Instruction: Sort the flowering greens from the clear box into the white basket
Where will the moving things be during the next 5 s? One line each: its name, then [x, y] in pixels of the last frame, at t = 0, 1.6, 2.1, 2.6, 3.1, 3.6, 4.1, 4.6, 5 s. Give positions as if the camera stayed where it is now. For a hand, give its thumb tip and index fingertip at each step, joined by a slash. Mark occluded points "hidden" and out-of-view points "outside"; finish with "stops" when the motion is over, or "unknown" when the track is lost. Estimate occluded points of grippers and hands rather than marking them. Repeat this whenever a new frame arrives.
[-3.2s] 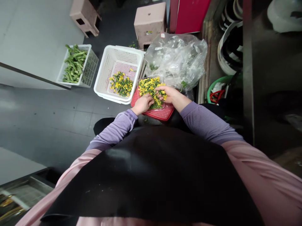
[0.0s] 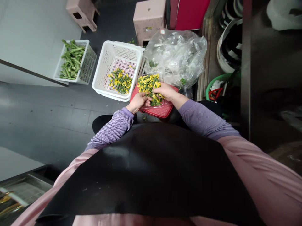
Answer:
right hand: [151, 94]/[152, 90] [153, 85]/[156, 84] [152, 87]/[152, 85] [150, 87]/[151, 86] [149, 91]/[151, 88] [148, 96]/[149, 92] [151, 96]/[151, 91] [148, 96]/[150, 92] [151, 91]/[150, 87]

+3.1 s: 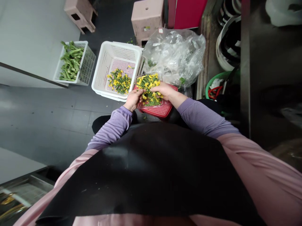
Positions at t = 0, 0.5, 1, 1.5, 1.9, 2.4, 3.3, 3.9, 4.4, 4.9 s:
bunch of yellow-flowered greens: [156, 90] [151, 90] [152, 89] [151, 90] [153, 86] [158, 80] [160, 82] [158, 87] [162, 80] [159, 84]
right hand: [148, 91]/[150, 88] [147, 95]/[148, 92] [150, 96]/[150, 91] [147, 96]/[149, 92] [151, 91]/[149, 87] [152, 84]/[151, 81] [152, 84]/[153, 79] [150, 85]/[150, 85] [153, 79]/[154, 80] [150, 85]/[152, 83]

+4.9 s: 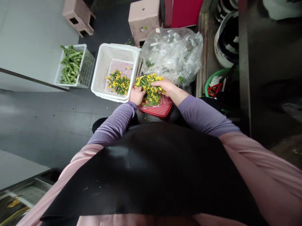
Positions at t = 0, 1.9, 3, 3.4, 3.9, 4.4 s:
bunch of yellow-flowered greens: [157, 83] [157, 89] [151, 88] [155, 88] stops
left hand: [143, 93]/[145, 94] [142, 93]/[141, 92] [147, 91]/[144, 94] [149, 95]/[147, 98] [147, 95]/[146, 97] [144, 104]/[147, 104]
right hand: [149, 85]/[150, 83] [149, 89]/[152, 87] [147, 95]/[147, 89] [146, 93]/[147, 88] [149, 92]/[149, 86] [150, 90]/[149, 85]

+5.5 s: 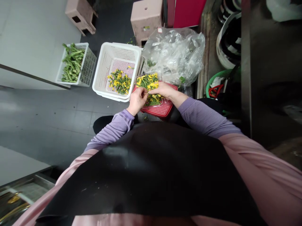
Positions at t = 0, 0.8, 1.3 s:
bunch of yellow-flowered greens: [153, 89] [148, 85] [114, 82]
left hand: [146, 95]/[146, 93] [143, 102]/[146, 102] [134, 97]/[138, 96]
right hand: [146, 94]/[146, 88] [140, 85]/[140, 85] unknown

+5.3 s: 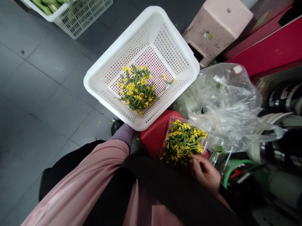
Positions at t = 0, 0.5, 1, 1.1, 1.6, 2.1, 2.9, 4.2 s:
single yellow-flowered sprig: hidden hidden [137, 140] [143, 141] [195, 168] hidden hidden hidden
right hand: [193, 160]/[190, 156] [192, 162]/[188, 158] [199, 160]/[198, 163] [192, 164]/[192, 167] [198, 166]/[202, 178] [206, 159]/[211, 165] [196, 155]/[200, 163] unknown

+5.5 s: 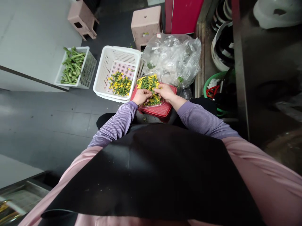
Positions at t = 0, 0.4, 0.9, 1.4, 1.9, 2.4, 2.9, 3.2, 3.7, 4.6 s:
small bunch of yellow-flowered greens: [157, 87] [157, 87] [159, 85] [156, 89] [157, 88] [156, 88] [153, 91] [152, 91] [156, 88] [159, 87]
left hand: [154, 95]/[153, 96] [151, 94]/[152, 96] [147, 95]/[149, 94] [152, 95]/[151, 93] [151, 94]/[151, 92] [150, 94]/[151, 93] [152, 89]/[151, 90] [151, 90]/[150, 89] [152, 93]/[151, 96] [149, 94]/[150, 94]
right hand: [154, 90]/[157, 91] [154, 89]/[156, 89] [155, 87]/[159, 87] [152, 91]/[155, 91] [154, 88]/[156, 90] [154, 89]/[155, 90] [151, 95]/[151, 94] [149, 95]/[151, 94] [152, 90]/[154, 90] [155, 88]/[157, 88]

